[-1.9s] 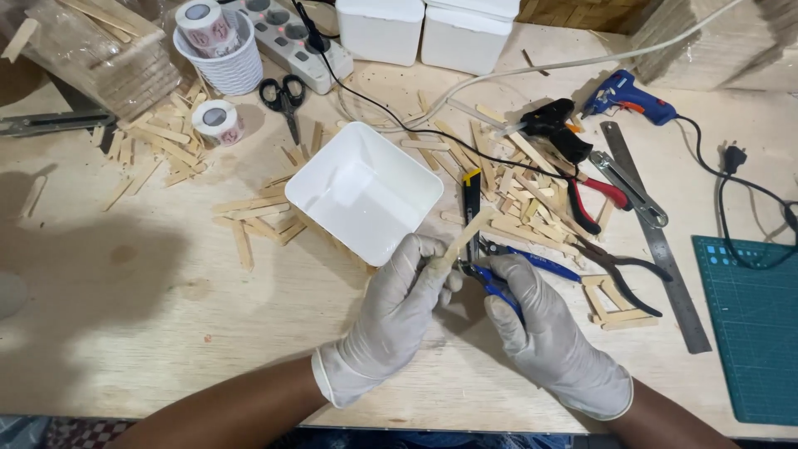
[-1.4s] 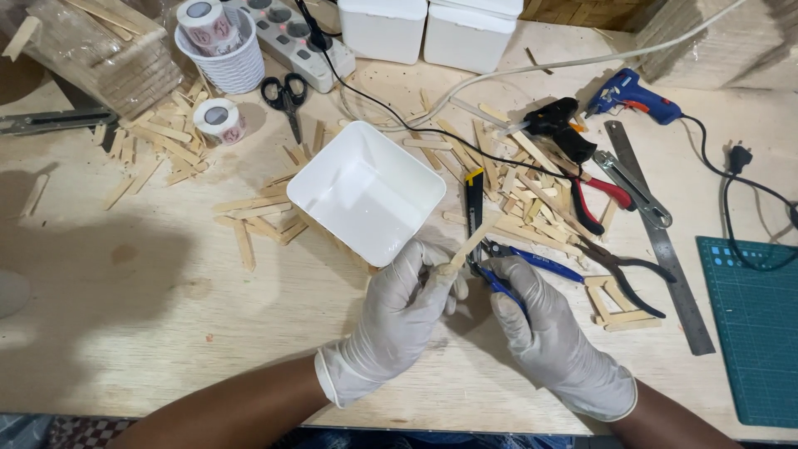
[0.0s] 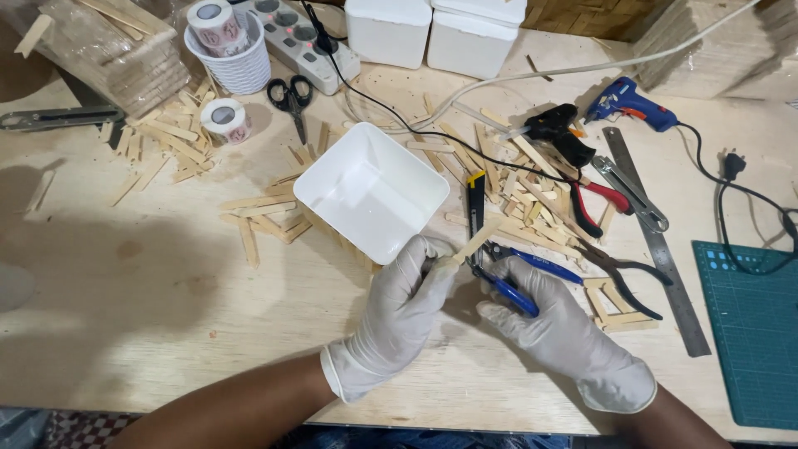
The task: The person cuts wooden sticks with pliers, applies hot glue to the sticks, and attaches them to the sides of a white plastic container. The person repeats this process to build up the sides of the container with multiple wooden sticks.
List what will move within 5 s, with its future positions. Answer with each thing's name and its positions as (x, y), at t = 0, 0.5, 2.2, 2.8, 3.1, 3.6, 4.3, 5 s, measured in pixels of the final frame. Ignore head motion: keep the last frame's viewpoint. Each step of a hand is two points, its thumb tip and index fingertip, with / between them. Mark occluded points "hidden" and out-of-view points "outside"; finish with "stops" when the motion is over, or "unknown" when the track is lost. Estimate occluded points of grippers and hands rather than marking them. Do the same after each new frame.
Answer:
blue-handled cutting pliers: (504, 288) (508, 288) (787, 247) (516, 294) (484, 293) (460, 317) (471, 311) (471, 311)
wooden craft stick: (473, 244) (477, 249) (453, 310) (448, 275) (376, 271) (380, 247) (442, 272) (440, 290)
left hand: (449, 261)/(449, 279) (453, 266)/(455, 278) (468, 308)/(467, 309) (446, 278)/(449, 289) (385, 266)/(390, 265) (387, 238)/(385, 227) (431, 282)/(446, 278) (435, 297)/(450, 297)
right hand: (482, 306)/(485, 298) (498, 306)/(488, 273) (721, 241)/(723, 207) (509, 306)/(505, 289) (464, 315)/(487, 273) (448, 290)/(462, 261) (629, 207)/(621, 210) (605, 178)/(607, 166)

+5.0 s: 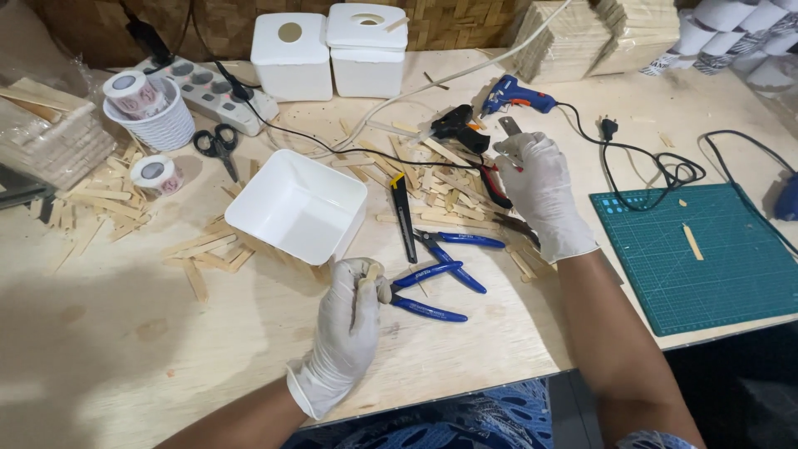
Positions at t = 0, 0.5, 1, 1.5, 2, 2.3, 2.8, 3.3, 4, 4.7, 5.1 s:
wooden craft stick: (372, 273) (371, 274) (355, 194) (385, 155) (380, 175) (383, 150) (399, 158) stops
black hot glue gun: (459, 127) (449, 124) (476, 113) (484, 165) (465, 194) (457, 192) stops
left hand: (367, 279)/(381, 277) (371, 278)/(386, 269) (344, 213)/(359, 198) (378, 171)/(393, 156) (386, 178)/(396, 176) (363, 176)/(383, 161) (371, 185)/(384, 179) stops
right hand: (501, 156)/(500, 146) (442, 138)/(471, 133) (462, 145)/(478, 118) (474, 183)/(469, 180) (449, 208)/(458, 204) (440, 208)/(451, 198) (436, 210)/(442, 197) (439, 205)/(445, 192) stops

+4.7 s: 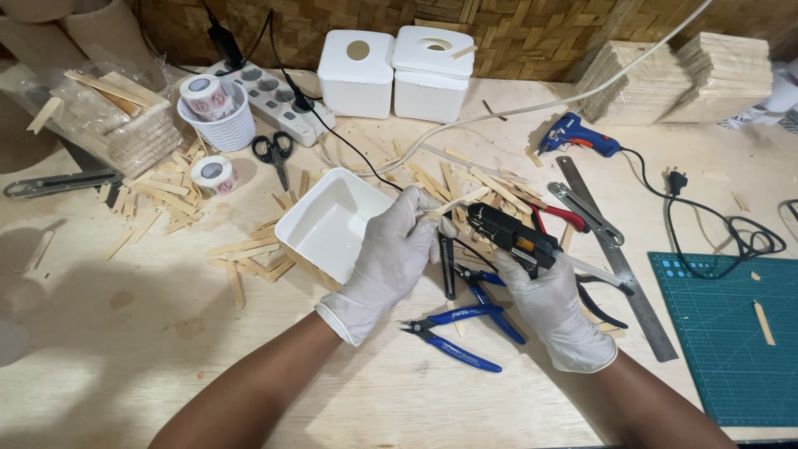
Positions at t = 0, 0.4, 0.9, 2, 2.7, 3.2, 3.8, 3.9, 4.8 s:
wooden craft stick: (458, 202) (458, 202) (458, 202) (447, 182) (402, 235) (467, 291) (434, 342) (437, 331) (449, 255)
black hot glue gun: (511, 234) (512, 234) (511, 233) (541, 193) (506, 163) (517, 174) stops
open white plastic container: (329, 224) (329, 224) (329, 224) (329, 224) (329, 224) (329, 224) (351, 229) (351, 226) (379, 237)
left hand: (430, 221)/(444, 216) (430, 221)/(443, 216) (430, 221)/(444, 217) (424, 204)/(437, 205) (383, 277)/(382, 246) (452, 329)/(449, 306) (371, 317)/(369, 280) (377, 312)/(366, 287) (411, 303)/(400, 266)
right hand: (494, 247)/(501, 237) (495, 246)/(503, 239) (494, 246)/(501, 235) (527, 222)/(541, 208) (467, 219)/(466, 197) (441, 313)/(438, 302) (421, 374)/(425, 359) (422, 360)/(427, 348) (454, 269)/(457, 255)

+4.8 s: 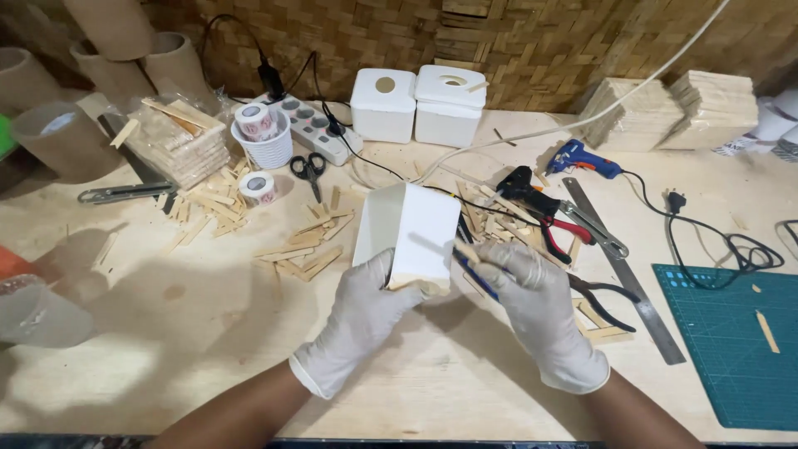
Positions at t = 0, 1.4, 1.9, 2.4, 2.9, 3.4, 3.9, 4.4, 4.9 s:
wooden craft stick: (469, 253) (422, 295) (421, 298) (418, 302) (423, 297) (420, 307) stops
open white plastic container: (407, 238) (411, 252) (413, 253) (412, 253) (412, 253) (415, 259) stops
left hand: (437, 290)/(426, 261) (414, 298)/(424, 271) (410, 294)/(425, 275) (404, 295)/(422, 290) (402, 294)/(419, 276) (398, 300)/(412, 316) (401, 297)/(424, 295) (400, 300)/(422, 295) (402, 299)/(423, 286)
right hand: (473, 265)/(475, 253) (443, 303)/(450, 285) (445, 316)/(448, 293) (444, 319)/(445, 299) (466, 295)/(463, 274) (442, 305)/(455, 281) stops

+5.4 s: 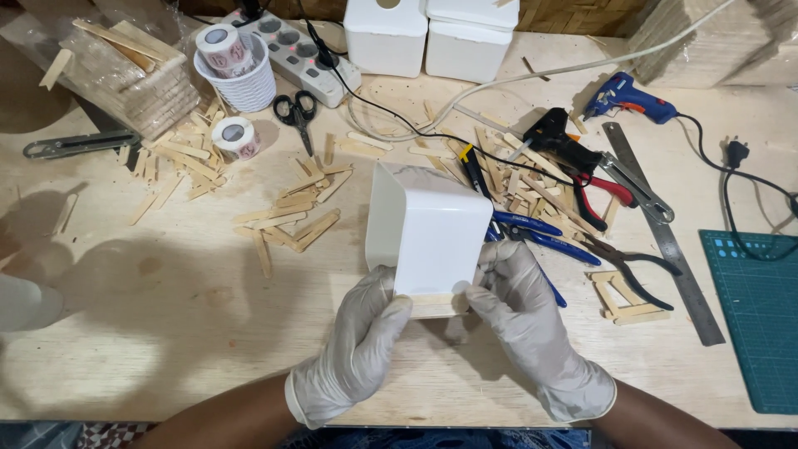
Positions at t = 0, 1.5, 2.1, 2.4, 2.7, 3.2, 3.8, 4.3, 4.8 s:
wooden craft stick: (430, 299) (432, 299) (431, 298) (423, 297) (426, 290) (372, 220) hidden hidden hidden
open white plastic container: (429, 234) (428, 233) (430, 232) (425, 232) (423, 223) (352, 159) (403, 188) (397, 184) (397, 184)
left hand: (403, 297)/(424, 293) (417, 295)/(434, 274) (415, 299)/(434, 267) (431, 296)/(438, 259) (436, 287)/(431, 261) (375, 223)/(364, 181) (451, 259)/(445, 222) (239, 158)/(250, 154) (233, 215)/(228, 212)
right hand: (464, 290)/(475, 266) (462, 292)/(471, 270) (479, 282)/(471, 270) (460, 294)/(471, 265) (456, 283)/(468, 254) (443, 319)/(451, 312) (439, 334)/(452, 322) (436, 330)/(437, 330) (435, 318)/(435, 314)

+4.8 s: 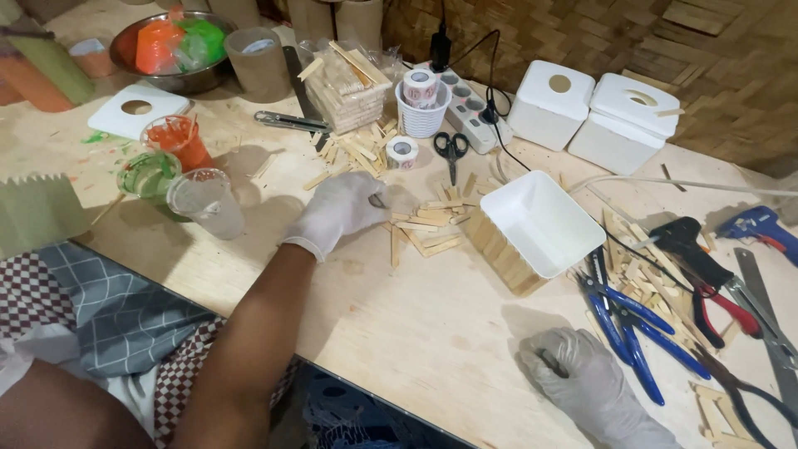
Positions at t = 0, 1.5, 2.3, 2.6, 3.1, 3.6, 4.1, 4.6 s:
wooden craft stick: hidden hidden hidden hidden (574, 297) (572, 307) (557, 293) (563, 302)
open white plastic container: (536, 229) (536, 229) (542, 221) (535, 222) (567, 243) (564, 247) (559, 246) (573, 256)
wooden craft stick: hidden (588, 312) (579, 280) (593, 281) (577, 294) (571, 298) (560, 283) (565, 292)
left hand: (386, 210)/(380, 206) (578, 303)/(572, 304) (555, 288)/(549, 247) (551, 284)/(536, 276) (575, 311)/(581, 265) (571, 300)/(571, 277) (549, 278)/(553, 252) (555, 287)/(555, 257)
right hand: (528, 359)/(528, 356) (590, 323)/(597, 299) (600, 302)/(597, 284) (607, 296)/(600, 282) (597, 306)/(599, 301) (577, 310)/(587, 307) (583, 303)/(585, 301) (578, 304)/(588, 307)

